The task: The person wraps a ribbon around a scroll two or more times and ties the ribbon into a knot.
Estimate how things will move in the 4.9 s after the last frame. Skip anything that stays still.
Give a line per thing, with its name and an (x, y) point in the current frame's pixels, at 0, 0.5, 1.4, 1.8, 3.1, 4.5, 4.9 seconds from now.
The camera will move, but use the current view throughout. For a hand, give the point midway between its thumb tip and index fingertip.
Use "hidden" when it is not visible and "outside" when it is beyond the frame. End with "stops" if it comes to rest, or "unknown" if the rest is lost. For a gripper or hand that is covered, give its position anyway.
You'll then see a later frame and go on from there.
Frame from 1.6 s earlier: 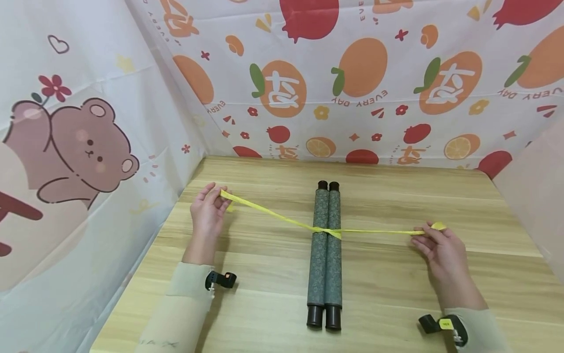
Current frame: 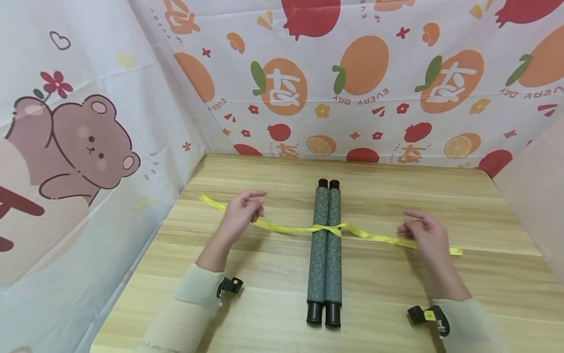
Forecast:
left hand: (248, 197) (286, 221) (293, 221) (289, 211) (306, 207) (307, 214) (308, 217)
right hand: (390, 216) (336, 228) (335, 227) (344, 225) (344, 234) (364, 174) (298, 186)

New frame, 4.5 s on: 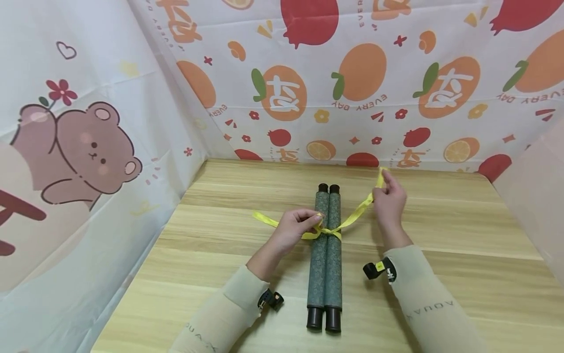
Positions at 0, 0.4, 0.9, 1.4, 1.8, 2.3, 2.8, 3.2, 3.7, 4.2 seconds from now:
left hand: (307, 218) (308, 221) (309, 217) (311, 216) (302, 215) (272, 235) (271, 229) (293, 258) (336, 282) (315, 241)
right hand: (363, 179) (298, 190) (303, 198) (306, 216) (309, 217) stops

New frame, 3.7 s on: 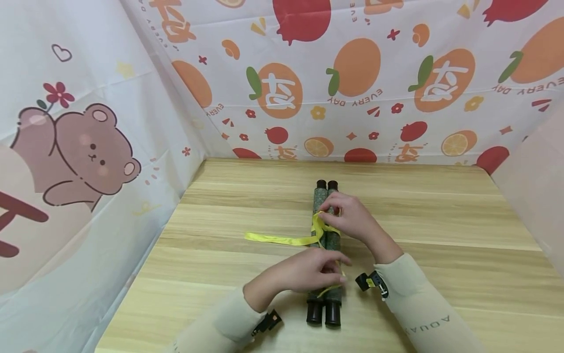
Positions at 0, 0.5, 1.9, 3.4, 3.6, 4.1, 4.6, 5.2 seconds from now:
left hand: (333, 276) (312, 236) (306, 221) stops
right hand: (304, 215) (306, 217) (315, 251) (327, 227) (326, 230) (319, 223) (313, 224) (309, 217)

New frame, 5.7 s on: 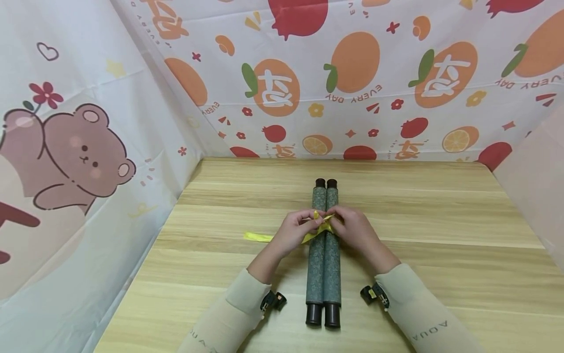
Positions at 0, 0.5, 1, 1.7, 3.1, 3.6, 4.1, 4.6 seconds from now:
left hand: (305, 224) (306, 221) (307, 223) (305, 224) (289, 233) (282, 232) stops
right hand: (314, 217) (314, 219) (314, 218) (315, 220) (333, 222) (338, 222) (343, 224) (347, 225)

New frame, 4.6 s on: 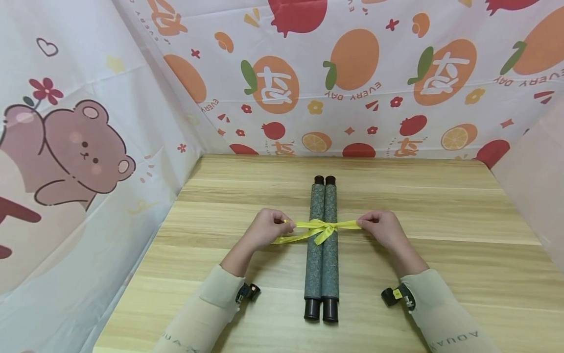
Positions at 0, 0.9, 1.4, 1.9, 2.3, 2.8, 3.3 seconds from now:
right hand: (345, 222) (353, 223) (355, 223) (320, 226) (309, 239) (305, 250) (324, 229)

